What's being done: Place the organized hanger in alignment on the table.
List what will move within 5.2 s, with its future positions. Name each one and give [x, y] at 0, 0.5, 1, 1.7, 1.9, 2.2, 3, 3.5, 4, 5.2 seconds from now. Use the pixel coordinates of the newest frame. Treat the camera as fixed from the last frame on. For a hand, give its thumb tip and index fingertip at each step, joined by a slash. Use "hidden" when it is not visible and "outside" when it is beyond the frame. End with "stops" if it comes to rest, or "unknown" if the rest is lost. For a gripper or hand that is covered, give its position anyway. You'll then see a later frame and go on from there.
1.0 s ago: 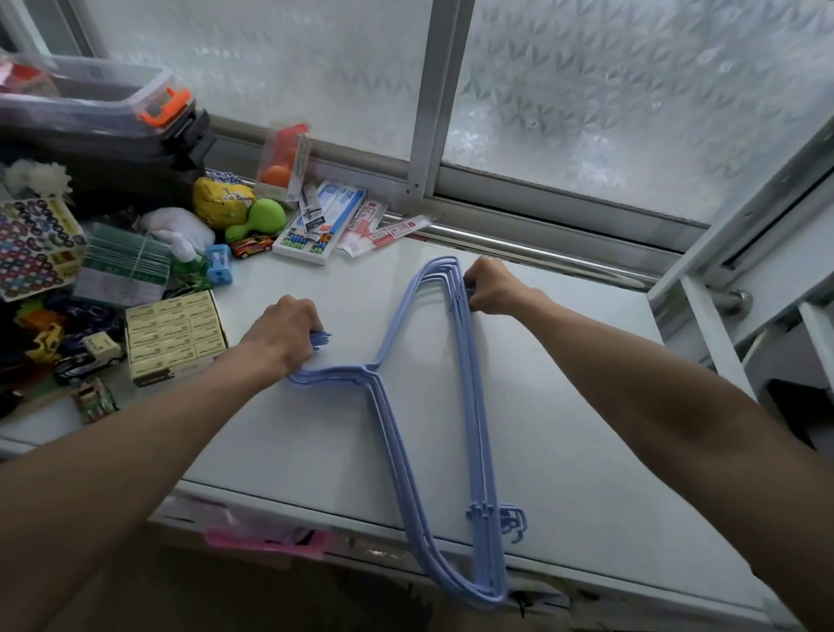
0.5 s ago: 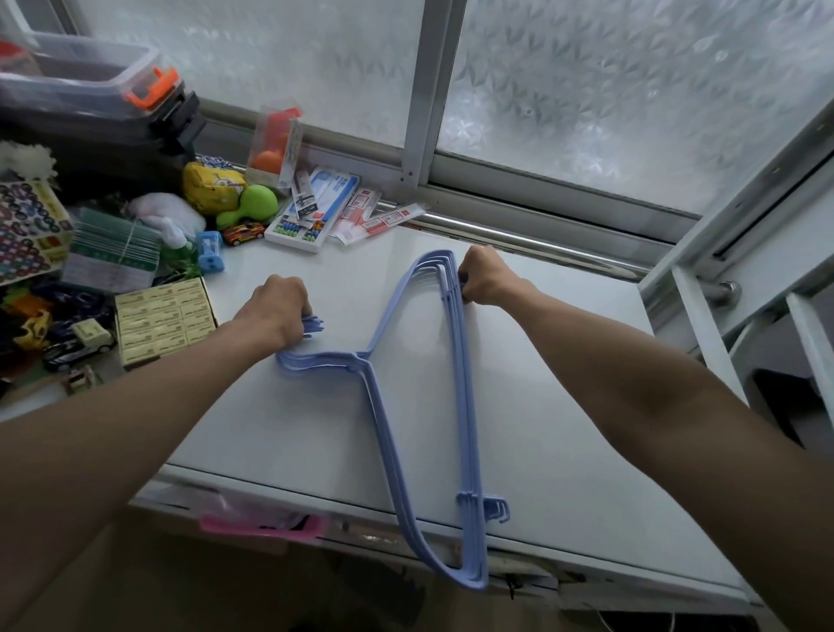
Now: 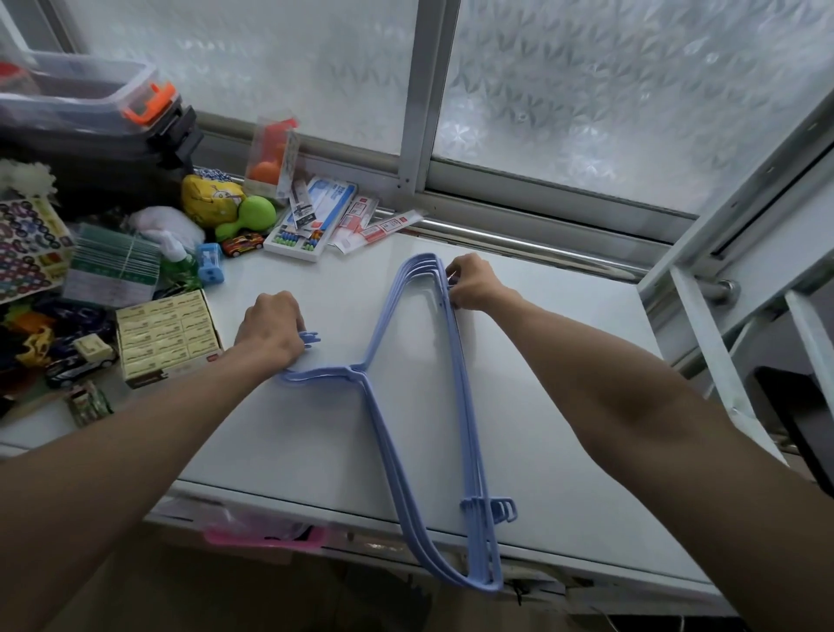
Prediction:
stack of blue plastic hangers: [414, 400] [413, 402] [414, 402] [413, 402] [414, 396] [411, 395] [438, 392] [553, 405] [612, 409] [624, 410]
left hand: [295, 337]/[300, 331] [293, 334]/[299, 329] [307, 360]/[304, 345] [305, 352]/[302, 332] [297, 339]/[301, 326] [293, 349]/[293, 331] [315, 350]/[319, 337] [445, 350]/[444, 338] [506, 343]/[504, 330] [529, 335]/[516, 322]
right hand: [445, 300]/[446, 284] [459, 290]/[463, 286] [465, 292]/[466, 287] [466, 295]/[467, 292] [462, 290]/[462, 284] [465, 275]/[473, 279] [478, 338]/[484, 310] [593, 366]/[600, 331] [650, 368]/[657, 349] [656, 380]/[669, 352]

